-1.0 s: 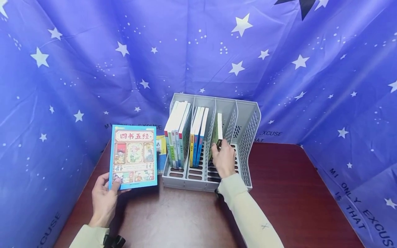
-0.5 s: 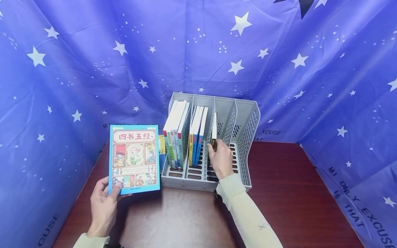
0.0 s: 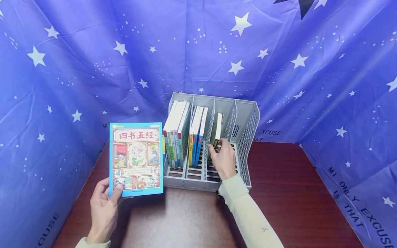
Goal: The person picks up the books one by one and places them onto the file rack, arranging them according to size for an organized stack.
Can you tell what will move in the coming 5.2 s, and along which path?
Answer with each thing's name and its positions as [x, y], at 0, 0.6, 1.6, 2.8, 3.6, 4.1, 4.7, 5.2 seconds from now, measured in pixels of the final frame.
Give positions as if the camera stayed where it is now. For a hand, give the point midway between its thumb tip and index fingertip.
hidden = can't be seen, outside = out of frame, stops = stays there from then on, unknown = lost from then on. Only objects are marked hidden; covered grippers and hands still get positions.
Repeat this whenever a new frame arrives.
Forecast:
blue book with red title: [136, 159] [160, 164] [204, 197] [191, 197] [194, 190] [197, 197] [203, 195] [218, 188]
left hand: [123, 182] [144, 184] [188, 207] [171, 192] [178, 200] [178, 202] [186, 201] [191, 196]
right hand: [220, 142] [221, 142] [209, 161] [219, 173] [224, 187] [230, 192] [234, 197] [251, 192]

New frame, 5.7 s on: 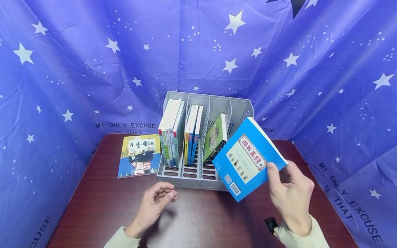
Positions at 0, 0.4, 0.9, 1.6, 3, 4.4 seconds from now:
blue book with red title: [247, 161] [245, 154] [233, 146] [219, 133] [214, 130] [212, 133]
left hand: [179, 193] [161, 187] [146, 183] [145, 185] [146, 187] [131, 172]
right hand: [278, 166] [273, 158] [255, 149] [230, 134] [221, 134] [217, 138]

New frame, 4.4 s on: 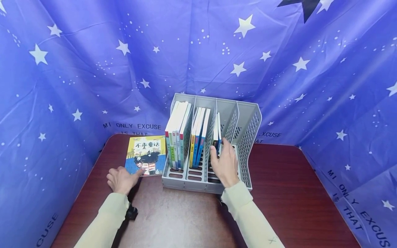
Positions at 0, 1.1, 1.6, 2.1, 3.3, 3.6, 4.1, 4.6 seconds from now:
yellow picture book: [146, 156] [144, 156] [142, 154] [130, 156] [170, 182] [177, 186] [179, 188] [189, 175]
left hand: [136, 173] [133, 169] [131, 167] [118, 174] [147, 195] [151, 197] [154, 196] [159, 182]
right hand: [224, 142] [228, 149] [229, 153] [227, 157] [213, 159] [210, 163] [213, 170] [223, 162]

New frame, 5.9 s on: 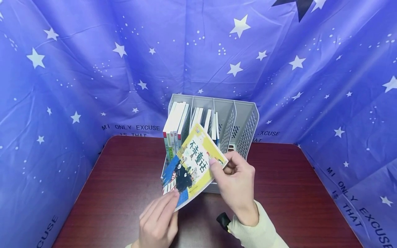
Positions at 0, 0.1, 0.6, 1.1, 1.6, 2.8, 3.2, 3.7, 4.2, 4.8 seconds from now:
yellow picture book: [192, 167] [193, 167] [185, 171] [197, 180] [195, 188] [253, 145] [255, 144] [243, 140] [237, 137] [234, 139]
left hand: [182, 201] [179, 200] [164, 192] [169, 196] [170, 199] [168, 195] [160, 199] stops
right hand: [218, 163] [218, 163] [240, 159] [235, 162] [225, 178] [275, 160] [272, 155] [256, 146] [245, 146] [239, 146]

